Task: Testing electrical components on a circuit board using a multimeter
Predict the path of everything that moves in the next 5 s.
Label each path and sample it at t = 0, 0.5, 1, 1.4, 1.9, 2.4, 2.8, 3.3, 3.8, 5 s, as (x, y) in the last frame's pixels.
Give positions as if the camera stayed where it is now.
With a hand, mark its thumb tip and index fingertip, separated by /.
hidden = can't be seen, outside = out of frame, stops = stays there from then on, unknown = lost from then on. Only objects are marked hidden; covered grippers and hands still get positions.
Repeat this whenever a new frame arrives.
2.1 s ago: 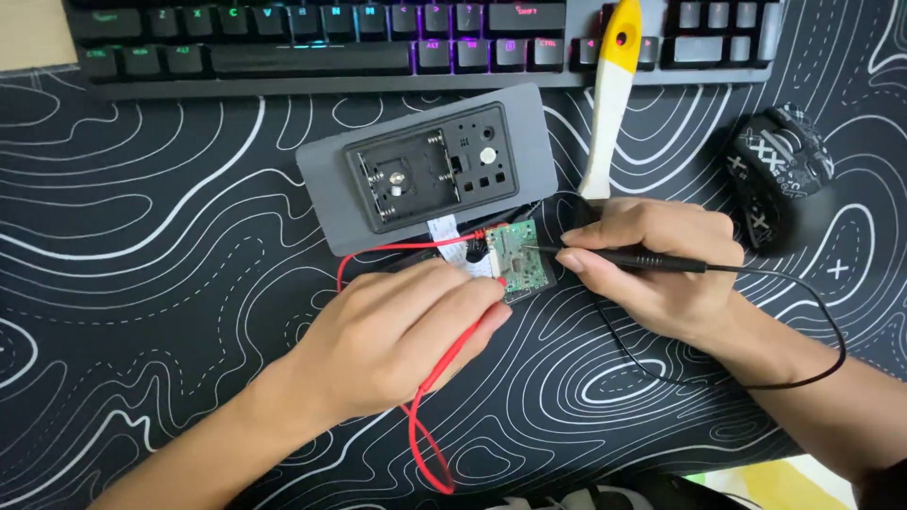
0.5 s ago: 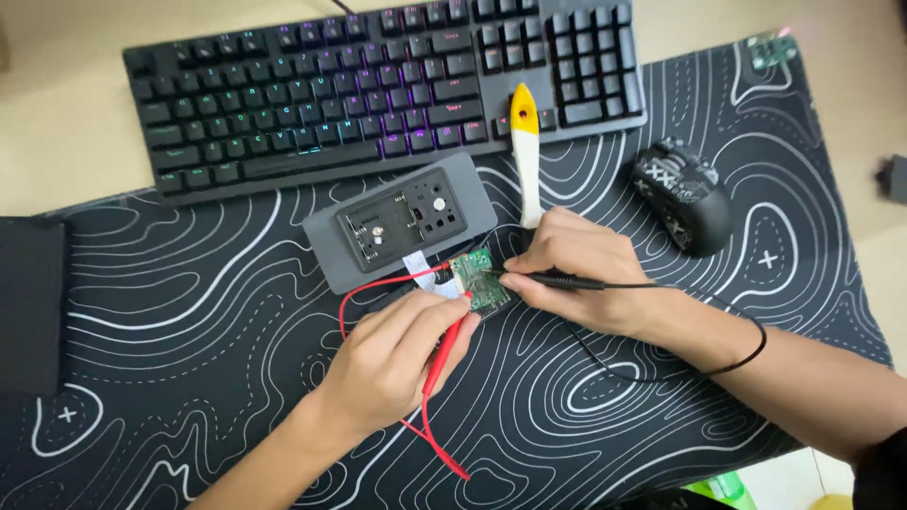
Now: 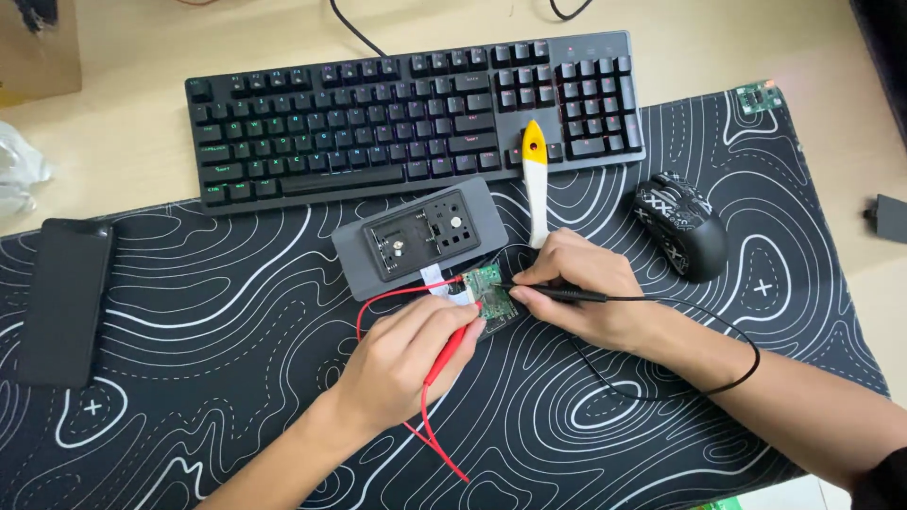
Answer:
black multimeter probe: (561, 293) (562, 293) (560, 293) (560, 292) (560, 299) (559, 304) (560, 310) (569, 300) (563, 327) (560, 326)
left hand: (478, 322)/(470, 320) (479, 318)/(473, 318) (477, 323)/(471, 330) (482, 331)/(481, 323) (481, 317)/(478, 304) stops
right hand: (514, 294)/(520, 283) (515, 292)/(517, 281) (515, 292)/(516, 283) (516, 290)/(517, 284) (516, 295)/(515, 290) (517, 296)/(514, 290) (518, 301)/(513, 296) (526, 287)/(523, 292) (516, 311)/(513, 308) (522, 321)/(502, 303)

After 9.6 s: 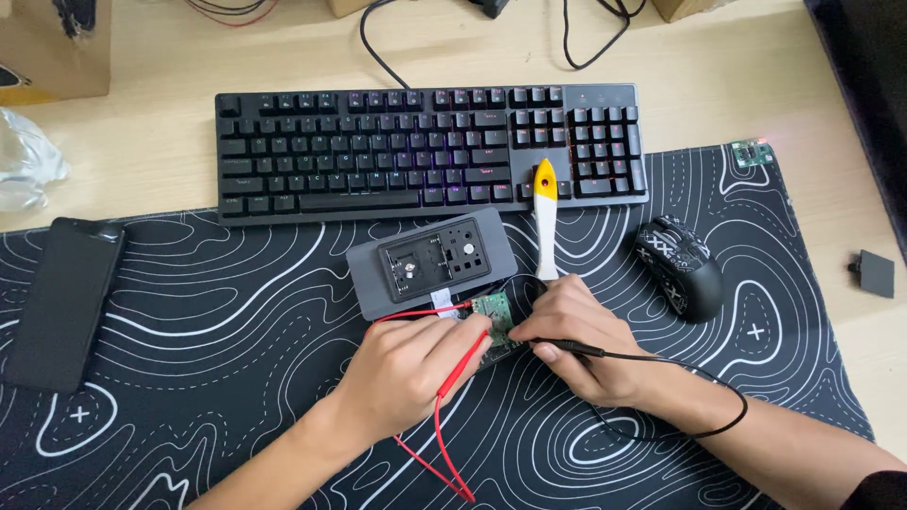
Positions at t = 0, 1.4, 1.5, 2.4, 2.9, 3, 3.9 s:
black multimeter probe: (563, 344) (559, 340) (557, 338) (555, 327) (557, 328) (557, 330) (557, 337)
right hand: (544, 350)/(516, 334) (526, 330)/(513, 324) (527, 328)/(513, 321) (525, 316)/(514, 312) (528, 313)/(516, 313) (527, 315)/(514, 313) (520, 324)/(511, 322)

